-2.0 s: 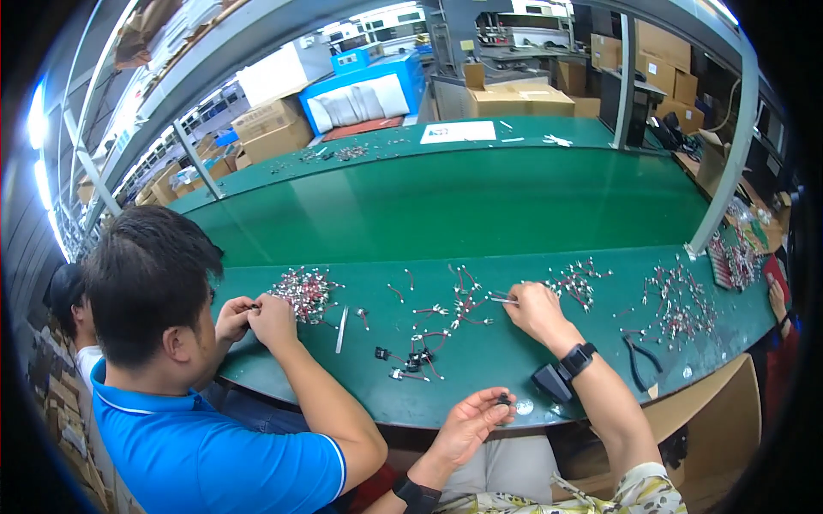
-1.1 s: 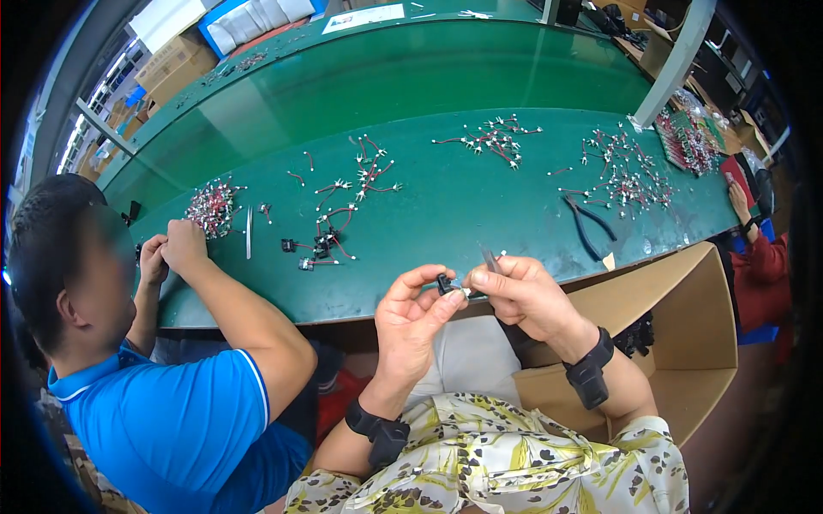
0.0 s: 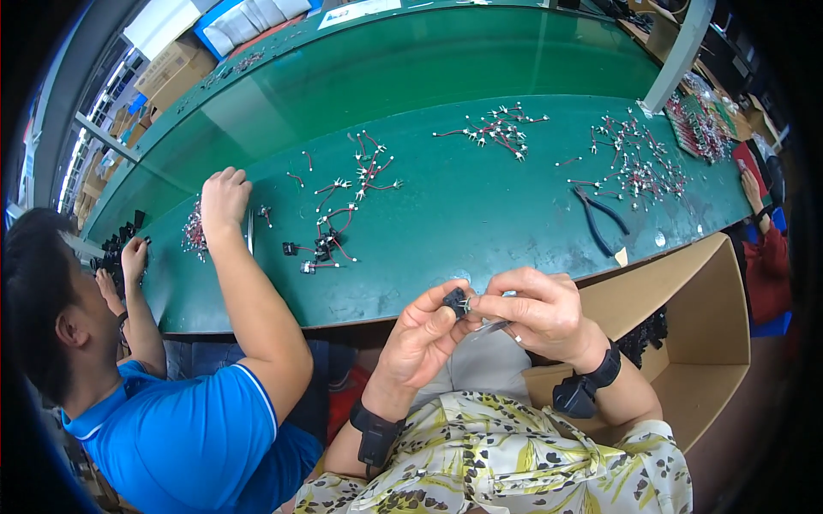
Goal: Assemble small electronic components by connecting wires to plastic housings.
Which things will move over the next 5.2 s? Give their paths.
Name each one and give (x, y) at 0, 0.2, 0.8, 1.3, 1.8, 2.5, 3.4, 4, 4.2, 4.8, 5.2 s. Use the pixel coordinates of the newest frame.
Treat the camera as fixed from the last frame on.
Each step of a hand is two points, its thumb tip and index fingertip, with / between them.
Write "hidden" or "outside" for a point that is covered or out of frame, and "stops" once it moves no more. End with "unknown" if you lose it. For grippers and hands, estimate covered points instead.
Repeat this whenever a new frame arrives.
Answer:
metal tweezers: (499, 325) (491, 331) (482, 331) (478, 324) (474, 316) (501, 306) (493, 304) (483, 298) hidden hidden hidden
small black plastic housing: (455, 302) (456, 302) (460, 303) (457, 302) (455, 293) (453, 305) (475, 288) (469, 294) hidden hidden hidden
red wire with small board and white plug: (476, 307) (474, 308) (492, 327) (487, 327) (482, 321) (490, 307) hidden hidden hidden hidden hidden
right hand: (495, 310)/(475, 301) (490, 310)/(476, 302) (491, 312)/(480, 305) (488, 312)/(474, 301) (485, 304)/(473, 294) (478, 312)/(475, 297) (505, 298)/(485, 289) (489, 292)/(479, 286) (475, 308)/(458, 294) (422, 272)/(427, 260) (413, 259)/(411, 247)

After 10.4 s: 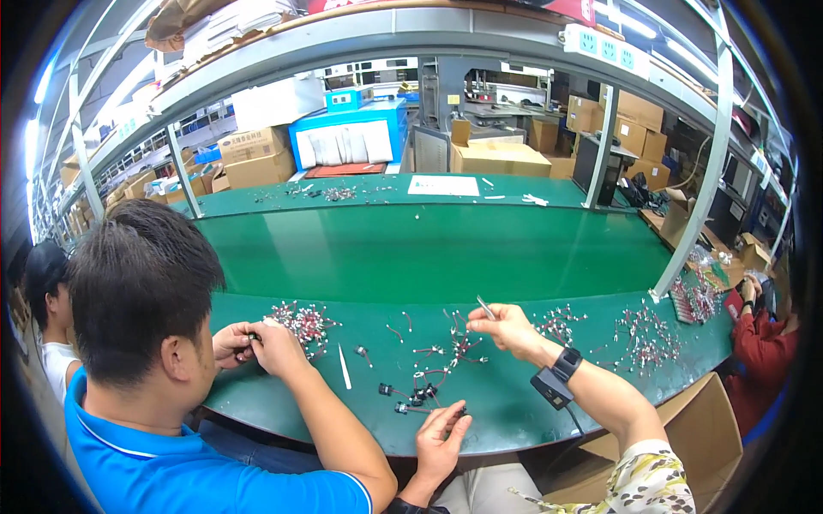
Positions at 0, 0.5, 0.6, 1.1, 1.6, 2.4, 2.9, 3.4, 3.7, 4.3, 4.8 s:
metal tweezers: (486, 308) (505, 344) (500, 340) (465, 356) (465, 363) (517, 376) (539, 396) (554, 411) (554, 410) (557, 414) (546, 444)
small black plastic housing: (462, 412) (461, 406) (459, 407) (461, 406) (466, 410) (502, 402) (523, 440) (526, 440) (522, 440) stops
red wire with small board and white plug: (473, 359) (473, 359) (473, 359) (464, 361) (464, 369) (488, 393) (538, 415) (546, 424) (543, 421) (551, 416) (542, 427)
left hand: (468, 419)/(462, 403) (468, 416)/(462, 400) (465, 416)/(459, 400) (469, 414)/(461, 396) (473, 418)/(466, 402) (499, 409)/(499, 393) (525, 451)/(530, 432) (525, 451)/(530, 430) (521, 451)/(523, 431) (513, 440)/(520, 424) (511, 440)/(517, 420)
right hand: (473, 322)/(472, 315) (499, 356)/(500, 353) (494, 352)/(495, 348) (471, 361)/(472, 356) (471, 368)/(474, 363) (509, 387)/(506, 391) (527, 412)/(526, 418) (538, 419)/(532, 421) (537, 422)/(532, 423) (540, 426)/(537, 424) (541, 437)/(537, 429)

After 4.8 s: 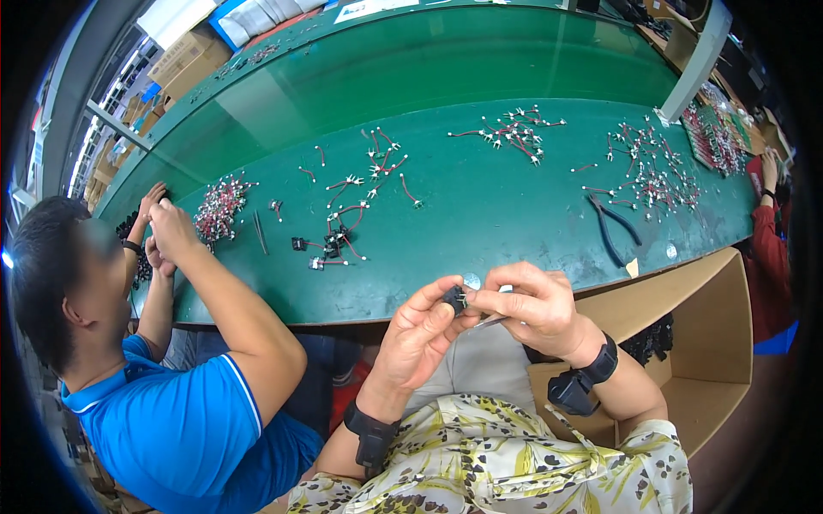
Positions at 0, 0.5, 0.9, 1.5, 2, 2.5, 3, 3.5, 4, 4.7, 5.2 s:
metal tweezers: (492, 319) (494, 327) (491, 318) (486, 324) (512, 319) (501, 331) (483, 305) (466, 318) (470, 300) (468, 304) (497, 273)
small black plastic housing: (454, 301) (462, 303) (461, 297) (462, 298) (470, 313) (466, 323) (454, 316) (447, 316) (444, 297) (452, 305) (444, 278)
red wire with small board and white plug: (475, 297) (487, 300) (487, 295) (487, 294) (499, 335) (473, 341) (474, 343) (467, 326) (451, 318) (456, 307) (459, 300)
left hand: (442, 309)/(454, 276) (456, 316)/(462, 282) (459, 314)/(464, 281) (464, 315)/(467, 281) (457, 322)/(464, 278) (457, 326)/(470, 304) (452, 327)/(456, 295) (454, 326)/(450, 298) (454, 307)/(442, 281) (461, 311)/(456, 289) (451, 285)/(449, 269)
right hand: (490, 304)/(474, 296) (489, 309)/(478, 302) (492, 305)/(479, 298) (496, 304)/(479, 296) (497, 323)/(476, 293) (502, 327)/(472, 307) (498, 316)/(490, 297) (488, 322)/(482, 307) (486, 306)/(481, 288) (484, 307)/(482, 299) (496, 281)/(495, 268)

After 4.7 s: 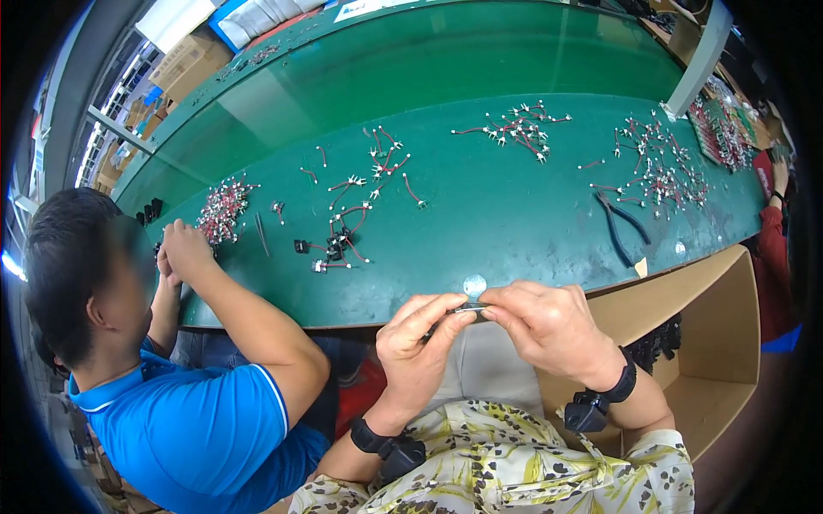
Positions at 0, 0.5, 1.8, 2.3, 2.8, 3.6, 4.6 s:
metal tweezers: (473, 308) (502, 276) (473, 307) (461, 320) (424, 195) (501, 269) (522, 313)
small black plastic housing: (457, 310) (449, 281) (348, 261) stops
small black plastic housing: hidden hidden hidden (453, 344) (443, 313) (454, 292) (463, 308)
red wire with small board and white plug: (461, 311) (464, 303) (341, 281) stops
red wire with small board and white plug: (411, 190) (411, 190) (411, 190) (411, 190) (420, 188) (479, 272) (504, 303)
left hand: (466, 315)/(461, 293) (455, 288)/(454, 271) (428, 301)/(457, 281) (443, 342)/(462, 318) (431, 323)/(447, 301) (459, 313)/(447, 277) (460, 326)/(457, 286)
right hand: (489, 312)/(487, 303) (501, 284)/(500, 271) (457, 325)/(456, 305) (452, 336)/(451, 322) (427, 208)/(441, 197) (478, 285)/(471, 284) (491, 319)/(482, 303)

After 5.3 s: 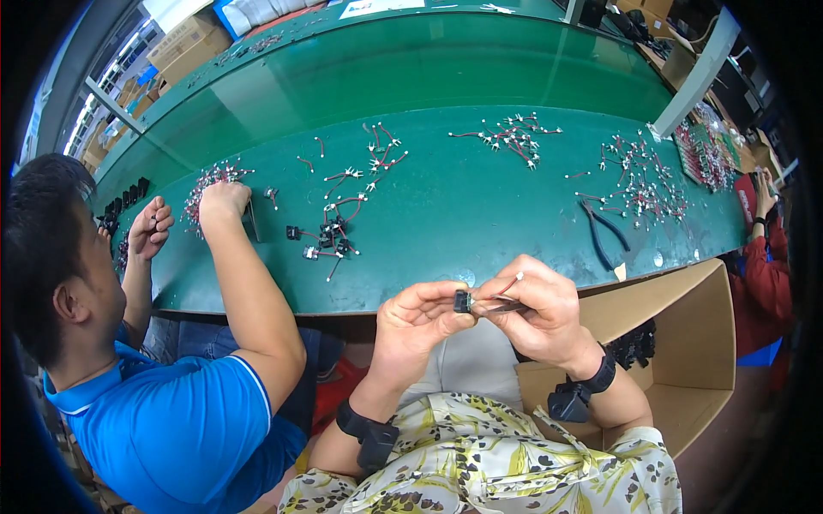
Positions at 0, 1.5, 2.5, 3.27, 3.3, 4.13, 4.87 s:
metal tweezers: (507, 306) (529, 284) (463, 299) (460, 280) (461, 279) (487, 285) (465, 277)
small black plastic housing: (462, 302) (449, 286) (442, 294) (442, 280) (443, 278) (448, 286) (438, 279)
red wire with small board and white plug: (496, 294) (459, 309) (468, 318) (467, 296) (467, 296) (461, 295) (449, 287)
left hand: (462, 321)/(457, 287) (443, 303)/(455, 272) (444, 307)/(449, 276) (449, 286)/(447, 264) (449, 285)/(445, 262) (450, 297)/(444, 270) (437, 284)/(434, 265)
right hand: (484, 305)/(479, 295) (488, 299)/(486, 277) (481, 307)/(478, 294) (473, 287)/(474, 279) (474, 285)/(474, 277) (479, 291)/(479, 280) (472, 283)/(472, 275)

